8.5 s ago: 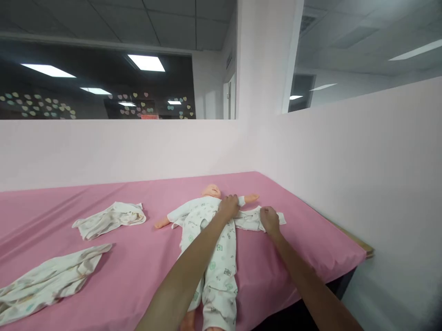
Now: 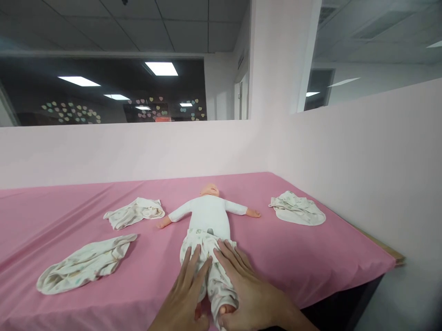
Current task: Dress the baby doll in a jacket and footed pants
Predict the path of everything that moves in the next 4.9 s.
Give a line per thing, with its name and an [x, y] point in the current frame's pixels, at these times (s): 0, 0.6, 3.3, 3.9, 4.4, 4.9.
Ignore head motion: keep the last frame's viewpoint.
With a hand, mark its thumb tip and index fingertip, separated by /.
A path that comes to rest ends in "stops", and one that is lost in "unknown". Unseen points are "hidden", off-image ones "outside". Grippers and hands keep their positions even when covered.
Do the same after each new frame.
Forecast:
white printed baby pants: [211, 267] [211, 269] [219, 271] [217, 277] [213, 286] [211, 296]
baby doll: [209, 218] [209, 218] [207, 211] stops
left hand: [196, 305]/[209, 255] [201, 325]/[196, 257] [207, 286]/[206, 255] [201, 282]/[200, 254] [196, 290]/[199, 259] [180, 328]/[192, 267]
right hand: [231, 315]/[216, 248] [232, 322]/[233, 240] [228, 285]/[229, 240] [224, 270]/[223, 249] [228, 281]/[222, 254] [244, 303]/[233, 265]

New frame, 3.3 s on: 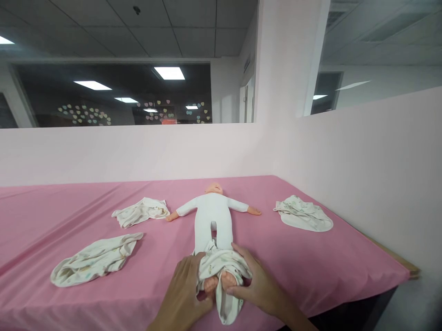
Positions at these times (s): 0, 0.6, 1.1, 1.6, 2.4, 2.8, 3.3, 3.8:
white printed baby pants: [222, 274] [221, 280] [217, 288] [216, 298] [223, 310] [239, 303] [252, 302] [232, 270]
left hand: [210, 289]/[210, 257] [204, 283]/[204, 256] [200, 291]/[204, 260] [185, 327]/[197, 268] [167, 310]/[186, 281] [212, 290]/[215, 282] [205, 303]/[202, 283] [183, 220]/[174, 229]
right hand: [232, 288]/[233, 243] [228, 272]/[227, 251] [232, 284]/[226, 257] [248, 307]/[238, 268] outside/[240, 295] [278, 286]/[260, 271] [279, 260]/[281, 272] [292, 220]/[301, 230]

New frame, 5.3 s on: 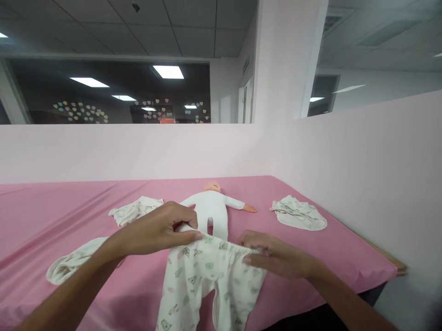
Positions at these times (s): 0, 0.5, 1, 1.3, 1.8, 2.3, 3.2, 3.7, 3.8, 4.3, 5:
white printed baby pants: [213, 278] [217, 277] [228, 277] [230, 282] [228, 277] [226, 273] [233, 259] [244, 274] [246, 276] [250, 286] [249, 285]
left hand: [201, 235]/[186, 240] [185, 230]/[175, 236] [184, 228]/[184, 233] [186, 233]/[190, 243] [195, 229]/[184, 237] [194, 223]/[188, 229] [215, 200]/[207, 199] [245, 226]/[240, 221] [247, 229]/[243, 220] [244, 239]/[252, 221] [245, 241]/[238, 246]
right hand: [245, 256]/[246, 261] [255, 246]/[263, 252] [258, 233]/[277, 245] [256, 235]/[275, 246] [261, 233]/[281, 242] [264, 225]/[282, 239] [258, 203]/[270, 218] [246, 213]/[248, 218] [246, 212]/[247, 217] [243, 229]/[235, 221] [246, 234]/[238, 227]

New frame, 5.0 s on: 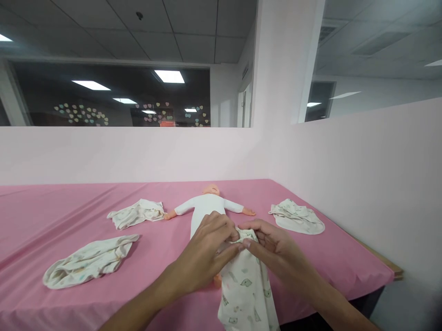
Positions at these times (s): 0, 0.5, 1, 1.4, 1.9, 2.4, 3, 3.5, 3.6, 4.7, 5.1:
white printed baby pants: [247, 287] [242, 288] [245, 278] [246, 269] [263, 262] [254, 274] [253, 286] [265, 289] [266, 290] [232, 286] [233, 280]
left hand: [244, 243]/[237, 248] [242, 244]/[236, 249] [242, 244]/[227, 211] [232, 248]/[236, 259] unknown
right hand: [245, 237]/[237, 230] [245, 241]/[237, 235] [255, 226]/[247, 227] [267, 204]/[261, 205] [264, 185]/[267, 189] [271, 212]/[271, 215] [283, 253]/[269, 238] [284, 241]/[275, 234] [285, 239]/[276, 233] [267, 252]/[255, 238] [269, 247]/[263, 255]

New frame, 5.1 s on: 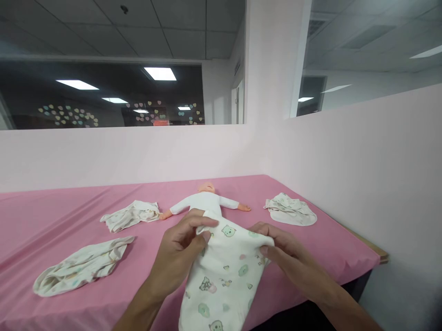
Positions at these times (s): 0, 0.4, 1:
white printed baby pants: [224, 274] [225, 270] [238, 253]
left hand: [209, 230]/[215, 224] [217, 218]/[211, 204] [233, 242]/[231, 224]
right hand: [259, 239]/[254, 247] [239, 245]/[228, 234] [253, 226]/[238, 224]

